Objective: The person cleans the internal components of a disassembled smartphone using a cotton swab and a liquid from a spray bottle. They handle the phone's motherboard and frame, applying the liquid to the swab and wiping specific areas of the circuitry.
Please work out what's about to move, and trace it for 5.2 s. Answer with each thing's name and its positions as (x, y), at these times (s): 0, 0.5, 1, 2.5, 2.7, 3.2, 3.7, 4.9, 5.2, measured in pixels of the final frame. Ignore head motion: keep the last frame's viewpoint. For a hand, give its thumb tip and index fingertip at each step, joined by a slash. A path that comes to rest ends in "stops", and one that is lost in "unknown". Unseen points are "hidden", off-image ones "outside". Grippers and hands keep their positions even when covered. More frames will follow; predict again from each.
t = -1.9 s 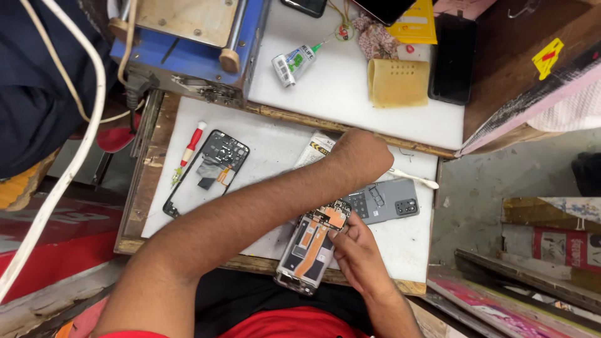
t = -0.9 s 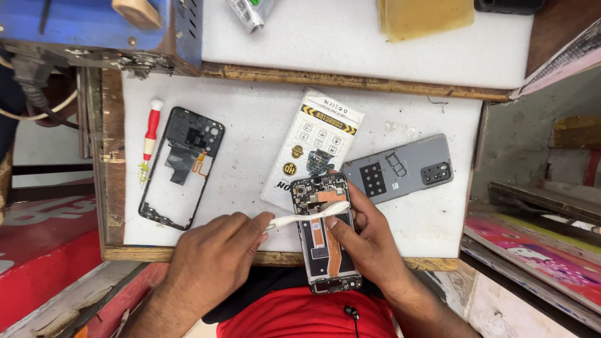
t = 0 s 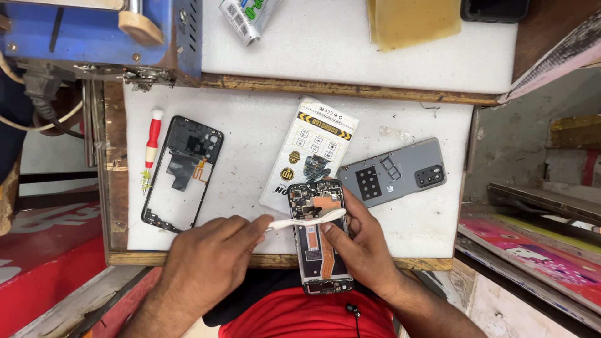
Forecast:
disassembled phone with exposed circuitry: (320, 237) (320, 235) (324, 234) (327, 249) (327, 252) (329, 252) stops
white toothbrush: (284, 223) (281, 223) (267, 226) (306, 198) (302, 197) (306, 199) (280, 192) stops
left hand: (251, 243)/(262, 219) (245, 244)/(261, 218) (241, 248)/(249, 221) (269, 203)/(296, 193) (261, 195)/(297, 191) (269, 199)/(296, 192) (241, 192)/(268, 182) (242, 191)/(278, 191) (242, 186)/(277, 185)
right hand: (325, 225)/(326, 184) (325, 224)/(325, 186) (331, 223)/(331, 186) (328, 230)/(320, 204) (328, 233)/(317, 204) (327, 233)/(318, 208) stops

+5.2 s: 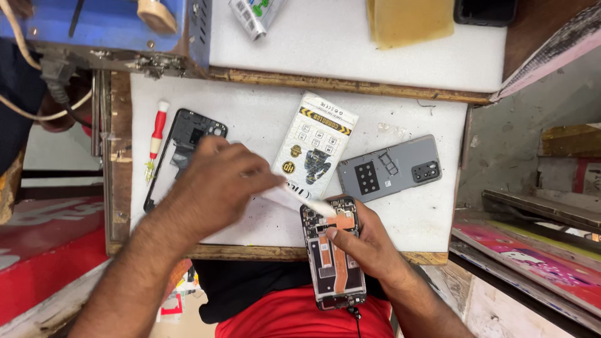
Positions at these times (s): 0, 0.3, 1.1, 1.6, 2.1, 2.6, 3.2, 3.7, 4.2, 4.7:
disassembled phone with exposed circuitry: (333, 253) (333, 251) (332, 249) (332, 250) (332, 249) (334, 248) (330, 250) (330, 251) (326, 247) (326, 175)
white toothbrush: (290, 191) (276, 196) (270, 197) (275, 198) (275, 198) (256, 180) (283, 187) (291, 182) (305, 191) (255, 185)
left hand: (250, 182)/(284, 182) (236, 201)/(263, 181) (236, 207)/(256, 188) (242, 206)/(261, 191) (242, 207)/(261, 192) (222, 189)/(238, 173) (255, 187)/(273, 179) (265, 181)/(279, 173) (275, 193)/(292, 183) (269, 194)/(257, 166)
right hand: (334, 232)/(324, 210) (335, 229)/(328, 206) (332, 228)/(327, 211) (331, 227)/(327, 209) (332, 226)/(328, 207) (334, 224)/(329, 207) (331, 228)/(325, 208) (331, 228)/(326, 207) (331, 225)/(327, 198) (378, 169)/(349, 153)

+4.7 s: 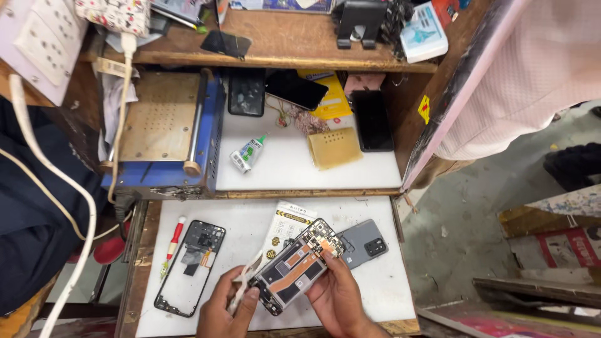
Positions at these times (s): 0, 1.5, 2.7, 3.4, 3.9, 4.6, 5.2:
disassembled phone with exposed circuitry: (297, 266) (303, 234) (301, 233) (299, 229) (300, 228) (298, 235) (300, 237)
white toothbrush: (243, 284) (307, 264) (311, 260) (309, 253) (304, 260) (307, 262) (307, 268)
left hand: (254, 290)/(245, 269) (292, 308)/(302, 267) (291, 306)/(305, 267) (291, 300)/(303, 261) (288, 304)/(301, 266) (288, 310)/(300, 269) (293, 313)/(300, 273)
right hand: (330, 253)/(309, 245) (331, 247)/(322, 238) (330, 245)/(319, 233) (330, 241)/(318, 223) (330, 240)/(318, 223) (329, 248)/(319, 227) (331, 250)/(321, 230)

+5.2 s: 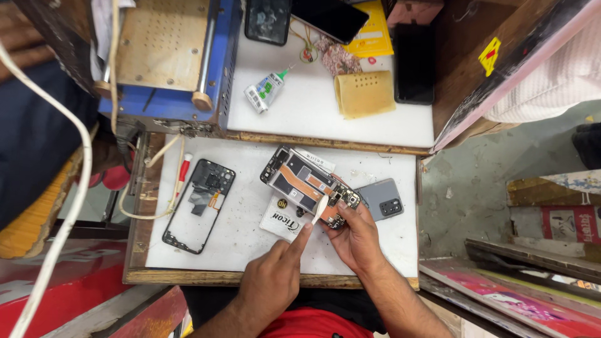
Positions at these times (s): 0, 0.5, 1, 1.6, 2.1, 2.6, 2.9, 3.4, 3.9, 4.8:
disassembled phone with exposed circuitry: (310, 187) (308, 187) (319, 176) (325, 177) (313, 190) (343, 176) (362, 175) (351, 180) (359, 175) (352, 177)
white toothbrush: (315, 220) (320, 215) (315, 220) (316, 226) (300, 179) (303, 220) (305, 217) (304, 213) (303, 219) (299, 211)
left hand: (297, 261)/(307, 225) (305, 254)/(311, 219) (300, 260)/(311, 222) (298, 265)/(307, 229) (296, 191)/(296, 165) (287, 249)/(295, 214) (287, 250)/(296, 213) (287, 245)/(296, 210) (286, 247)/(296, 212) (289, 242)/(292, 215)
right hand: (341, 204)/(332, 182) (340, 204)/(330, 180) (351, 200)/(341, 182) (355, 199)/(347, 180) (321, 220)/(317, 196) (328, 209)/(335, 185) (340, 205)/(353, 181) (335, 210)/(342, 190) (341, 204)/(348, 184) (334, 212)/(343, 191)

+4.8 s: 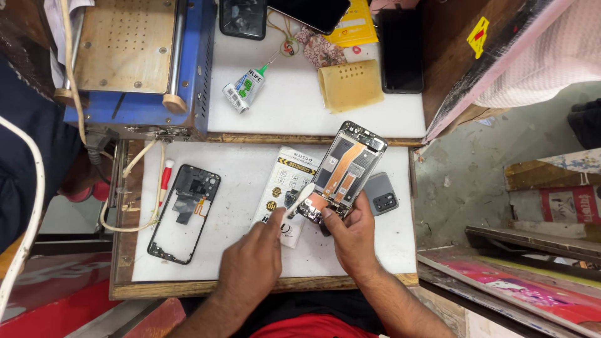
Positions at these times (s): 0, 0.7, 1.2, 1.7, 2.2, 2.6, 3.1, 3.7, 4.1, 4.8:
disassembled phone with exposed circuitry: (343, 174) (342, 175) (342, 176) (340, 177) (341, 177) (295, 211) (301, 223) (291, 221) (266, 237) (287, 227)
white toothbrush: (289, 212) (296, 219) (298, 219) (302, 220) (297, 219) (216, 208) (242, 231) (225, 211) (225, 211) (226, 205)
smartphone in black case: (243, 18) (243, 18) (243, 18) (243, 18) (243, 18) (243, 18) (243, 18) (243, 18) (243, 18) (270, 39)
left hand: (281, 245)/(282, 217) (286, 247)/(287, 219) (287, 247)/(287, 219) (288, 245)/(287, 215) (284, 242)/(283, 214) (243, 227)/(234, 201) (264, 253)/(260, 221) (264, 233)/(261, 211) (255, 241)/(264, 230) (237, 222)/(223, 201)
right hand: (326, 212)/(334, 188) (323, 213)/(331, 189) (321, 213)/(330, 187) (322, 214)/(330, 189) (321, 214)/(329, 190) (312, 245)/(301, 207) (337, 205)/(339, 171) (305, 193)/(306, 156) (275, 12)/outside (304, 6)/(303, 11)

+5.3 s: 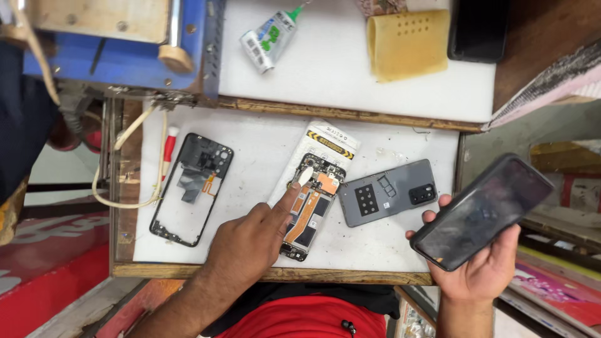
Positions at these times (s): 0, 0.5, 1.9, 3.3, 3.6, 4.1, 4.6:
smartphone in black case: (482, 212) (508, 211) (440, 179) (450, 179) (451, 180) (449, 178) (447, 169)
left hand: (288, 225)/(294, 187) (272, 224)/(296, 186) (298, 227)/(302, 189) (274, 221)/(287, 190) (272, 221)/(284, 191) stops
right hand: (522, 228)/(471, 195) (541, 235)/(505, 192) (439, 193)/(431, 156) (432, 197)/(437, 166) (436, 197)/(437, 167) (439, 194)/(439, 163) (437, 184)/(434, 156)

